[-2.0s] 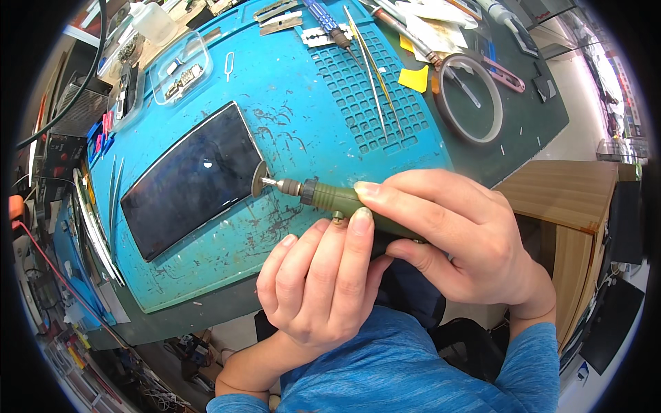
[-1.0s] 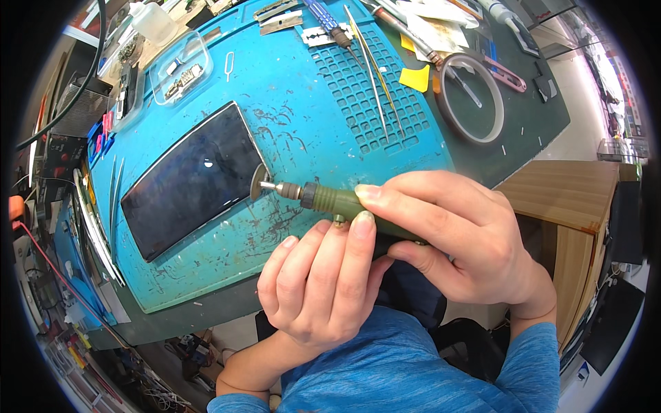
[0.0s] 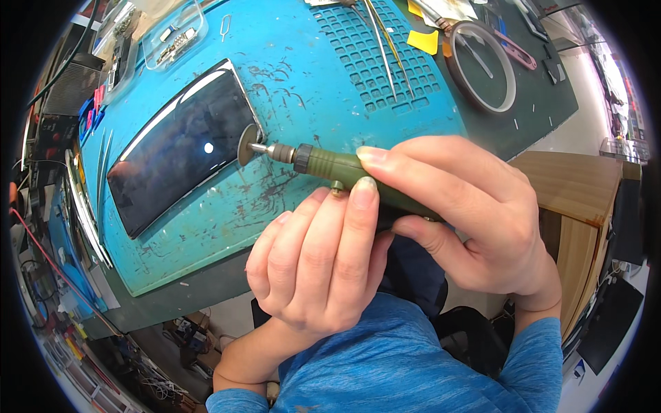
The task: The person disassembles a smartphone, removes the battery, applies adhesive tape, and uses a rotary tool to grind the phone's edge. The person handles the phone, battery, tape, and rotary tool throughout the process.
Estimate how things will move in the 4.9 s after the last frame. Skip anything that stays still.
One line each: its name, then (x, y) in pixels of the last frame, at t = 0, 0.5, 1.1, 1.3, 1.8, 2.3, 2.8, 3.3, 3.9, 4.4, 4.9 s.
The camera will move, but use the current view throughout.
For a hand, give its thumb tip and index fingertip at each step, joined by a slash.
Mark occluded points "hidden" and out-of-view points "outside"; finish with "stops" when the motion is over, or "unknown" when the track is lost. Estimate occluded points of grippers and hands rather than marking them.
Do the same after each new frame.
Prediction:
green rotary tool with grinding disc: (346, 169) (345, 170) (345, 171) (344, 171) (345, 169) (349, 170) (429, 113) (430, 111) (424, 143) (396, 185) (413, 186)
left hand: (374, 229)/(351, 177) (377, 226)/(356, 179) (375, 230)/(348, 180) (375, 228)/(348, 177) (374, 229)/(349, 176) (376, 228)/(354, 177) (276, 196)/(207, 135) (295, 258)/(285, 218) (226, 213)/(193, 126) (378, 296)/(361, 259) (423, 251)/(411, 208)
right hand: (397, 230)/(380, 161) (395, 231)/(377, 161) (395, 231)/(380, 160) (395, 232)/(380, 160) (394, 231)/(379, 159) (400, 231)/(385, 156) (446, 178)/(436, 90) (449, 181)/(437, 85) (443, 195)/(429, 122) (431, 202)/(401, 173) (445, 212)/(415, 174)

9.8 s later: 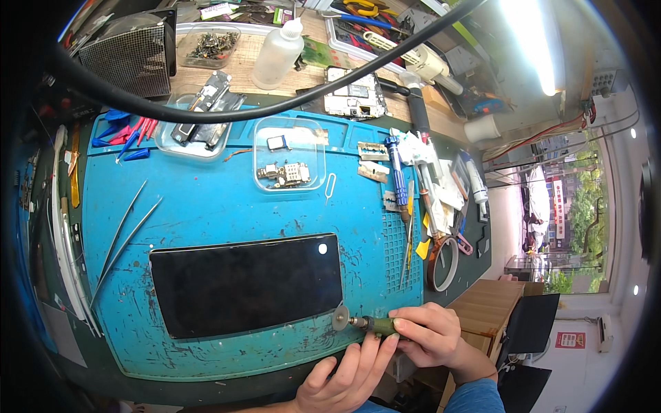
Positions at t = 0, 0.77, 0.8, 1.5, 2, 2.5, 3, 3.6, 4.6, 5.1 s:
green rotary tool with grinding disc: (385, 326) (386, 326) (386, 326) (385, 327) (383, 326) (386, 327) (385, 326) (386, 325) (420, 301) (420, 297)
left hand: (373, 363)/(385, 338) (371, 360)/(383, 337) (371, 360)/(384, 337) (371, 362)/(386, 338) (369, 364)/(384, 338) (370, 363)/(386, 338) (370, 360)/(384, 336) (373, 362)/(385, 336) (320, 339)/(316, 297) (285, 352)/(297, 354)
right hand: (391, 339)/(391, 322) (392, 338)/(390, 322) (392, 338)/(390, 322) (392, 339)/(391, 322) (391, 338)/(389, 321) (391, 339)/(390, 322) (390, 339)/(390, 321) (391, 338)/(392, 320) (405, 329)/(423, 284) (406, 327)/(428, 283)

